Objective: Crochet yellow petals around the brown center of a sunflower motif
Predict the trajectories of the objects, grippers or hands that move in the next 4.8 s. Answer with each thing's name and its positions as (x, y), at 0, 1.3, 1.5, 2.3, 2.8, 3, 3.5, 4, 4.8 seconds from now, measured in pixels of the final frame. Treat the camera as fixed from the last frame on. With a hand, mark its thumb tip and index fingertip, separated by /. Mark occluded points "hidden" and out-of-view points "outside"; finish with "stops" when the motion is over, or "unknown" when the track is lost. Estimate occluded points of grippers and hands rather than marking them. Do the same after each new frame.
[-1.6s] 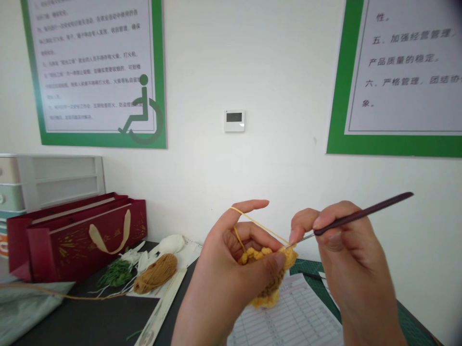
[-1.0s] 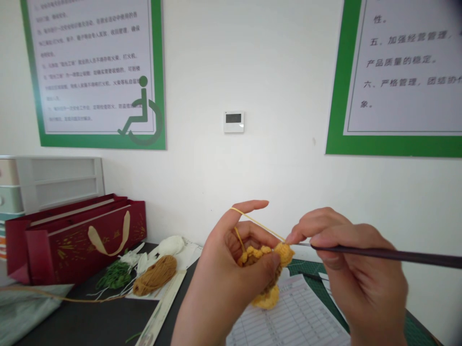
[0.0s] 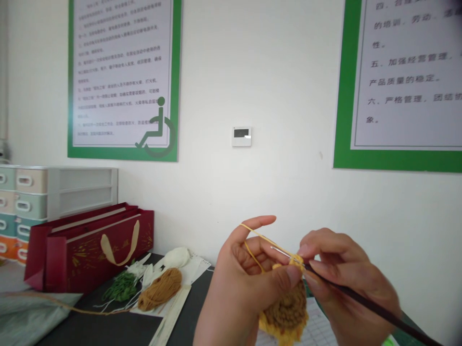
crochet hook with dark maroon handle: (354, 295) (380, 299) (364, 253) (347, 292) (336, 240) (341, 240) (376, 253) (345, 318) (325, 300)
crocheted sunflower with yellow petals and brown center: (284, 304) (295, 318) (293, 325) (281, 302) (279, 289) (278, 292) (276, 288) (273, 293) (278, 290)
left hand: (318, 278)/(275, 219) (321, 290)/(295, 226) (314, 303)/(298, 231) (314, 272)/(278, 214) (307, 267)/(284, 224) (305, 266)/(285, 231) (303, 269)/(286, 238) (301, 273)/(281, 229) (304, 251)/(276, 217)
right hand: (303, 272)/(311, 277) (325, 272)/(330, 280) (355, 253)/(348, 262) (301, 267)/(299, 268) (318, 244)/(311, 244) (327, 243)/(319, 246) (337, 260)/(327, 263) (303, 278)/(297, 284) (300, 261)/(295, 263)

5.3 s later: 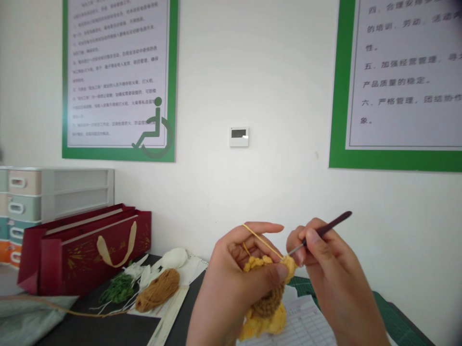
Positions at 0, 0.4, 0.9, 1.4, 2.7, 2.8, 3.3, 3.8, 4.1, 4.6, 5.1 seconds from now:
crochet hook with dark maroon handle: (319, 234) (321, 279) (320, 241) (312, 236) (337, 239) (341, 238) (353, 238) (374, 280) (353, 301) (330, 293) (317, 234)
crocheted sunflower with yellow petals and brown center: (266, 295) (274, 302) (269, 301) (269, 291) (270, 295) (270, 294) (269, 293) (266, 292) (268, 287) (268, 271) (270, 284)
left hand: (301, 263)/(282, 229) (305, 272)/(285, 224) (308, 291)/(303, 262) (299, 263)/(291, 234) (306, 267)/(286, 235) (308, 268)/(289, 238) (307, 271)/(291, 243) (300, 266)/(288, 243) (300, 255)/(277, 225) (288, 245)/(276, 224) (296, 255)/(287, 237)
right hand: (307, 230)/(308, 251) (301, 264)/(304, 276) (316, 229)/(313, 254) (303, 233)/(301, 252) (328, 244)/(319, 244) (331, 244)/(322, 244) (337, 247)/(328, 247) (320, 269)/(313, 269) (294, 267)/(291, 265) (295, 262)/(290, 260) (309, 228)/(305, 244)

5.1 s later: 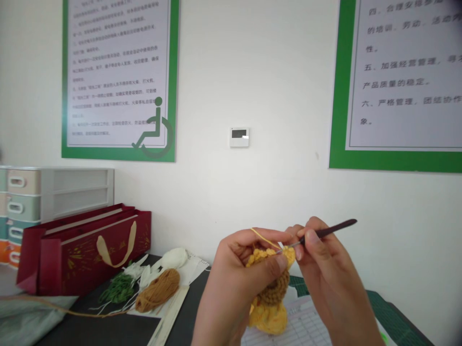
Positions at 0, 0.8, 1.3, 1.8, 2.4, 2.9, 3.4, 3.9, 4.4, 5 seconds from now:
crochet hook with dark maroon handle: (318, 235) (355, 248) (323, 239) (364, 308) (339, 245) (364, 295) (332, 239) (343, 235) (352, 236) (368, 310)
crocheted sunflower with yellow petals and brown center: (271, 284) (283, 311) (280, 280) (294, 311) (288, 286) (290, 298) (281, 269) (280, 279) (282, 285) (272, 276)
left hand: (297, 256)/(288, 237) (307, 296)/(304, 256) (306, 263)/(298, 236) (327, 298)/(312, 244) (310, 270)/(298, 235) (325, 280)/(300, 233) (310, 263)/(296, 238) (305, 265)/(291, 234) (306, 272)/(297, 241) (299, 262)/(286, 235)
right hand: (310, 229)/(306, 244) (348, 248)/(334, 254) (316, 236)/(308, 245) (320, 276)/(320, 288) (314, 240)/(314, 251) (311, 261)/(313, 267) (320, 240)/(313, 240) (328, 235)/(323, 240) (336, 244)/(326, 244) (313, 276)/(306, 275)

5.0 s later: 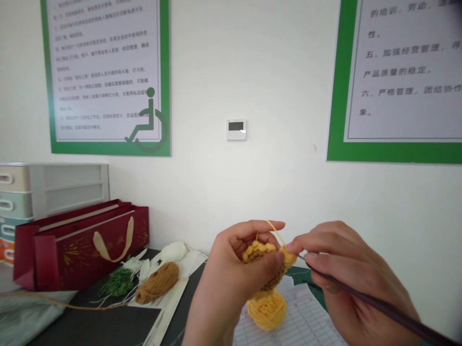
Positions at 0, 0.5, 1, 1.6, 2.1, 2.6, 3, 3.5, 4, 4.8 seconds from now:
crochet hook with dark maroon handle: (365, 299) (339, 280) (361, 231) (318, 283) (371, 241) (350, 255) (377, 287) (307, 231) (315, 224) (304, 287)
crocheted sunflower with yellow petals and brown center: (269, 267) (283, 279) (266, 265) (275, 263) (283, 302) (279, 262) (285, 301) (277, 265) (276, 257) (272, 317)
left hand: (295, 253)/(282, 227) (301, 244)/(283, 216) (291, 242)/(281, 222) (298, 240)/(280, 213) (306, 288)/(301, 255) (296, 245)/(282, 224) (307, 283)/(295, 255) (289, 262)/(291, 256) (280, 231)/(280, 227) (274, 286)/(273, 268)
right hand: (310, 266)/(303, 266) (306, 254)/(312, 267) (321, 231)/(313, 236) (289, 246)/(300, 254) (353, 242)/(340, 246) (303, 243)/(308, 244) (320, 264)/(322, 265) (307, 222)/(304, 241) (285, 229)/(287, 229) (281, 278)/(278, 263)

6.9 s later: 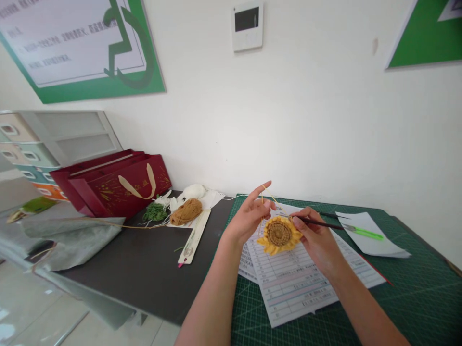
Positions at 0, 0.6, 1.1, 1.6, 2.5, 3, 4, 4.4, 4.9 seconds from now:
crochet hook with dark maroon handle: (312, 222) (315, 222) (325, 222) (324, 220) (340, 210) (351, 224) (336, 231) (327, 214) (334, 220)
crocheted sunflower with yellow petals and brown center: (279, 235) (280, 232) (283, 224) (285, 226) (285, 229) (285, 228) (284, 222) (285, 226) (289, 227)
left hand: (272, 201)/(275, 193) (279, 203)/(277, 193) (299, 228)/(278, 187) (299, 231)/(278, 187) (296, 233)/(289, 195) (296, 232)/(289, 196) (298, 227)/(279, 187) (300, 225)/(285, 190) (302, 223)/(287, 190)
right hand: (293, 219)/(297, 221) (295, 216)/(298, 219) (302, 213)/(305, 216) (308, 212)/(306, 217) (324, 211)/(321, 214) (318, 222)/(314, 222) (308, 220)/(307, 222) (314, 209)/(313, 221) (310, 214)/(312, 216)

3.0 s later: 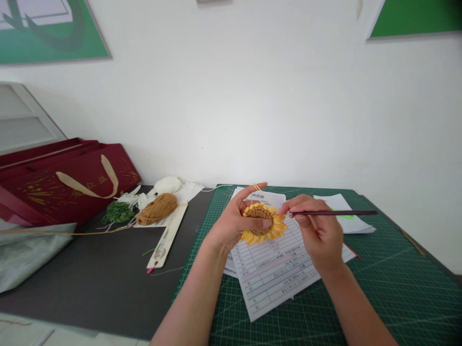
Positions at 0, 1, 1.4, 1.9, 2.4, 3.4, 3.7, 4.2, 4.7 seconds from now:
crochet hook with dark maroon handle: (330, 213) (314, 220) (306, 203) (312, 210) (311, 209) (308, 203) (316, 201) (308, 211) (321, 223)
crocheted sunflower with yellow petals and brown center: (261, 222) (261, 215) (262, 220) (265, 221) (265, 220) (263, 227) (262, 230) (262, 227) (269, 232)
left hand: (273, 226)/(266, 186) (275, 219)/(256, 176) (277, 218)/(262, 180) (279, 216)/(263, 179) (274, 206)/(261, 177) (278, 217)/(263, 180) (277, 223)/(270, 185) (279, 220)/(271, 183) (285, 223)/(275, 185)
right hand: (296, 213)/(292, 213) (286, 211)/(284, 213) (292, 199)/(291, 211) (288, 204)/(289, 207) (288, 203)/(290, 205) (292, 203)/(291, 207) (303, 202)/(300, 205) (283, 205)/(289, 214) (292, 214)/(291, 214)

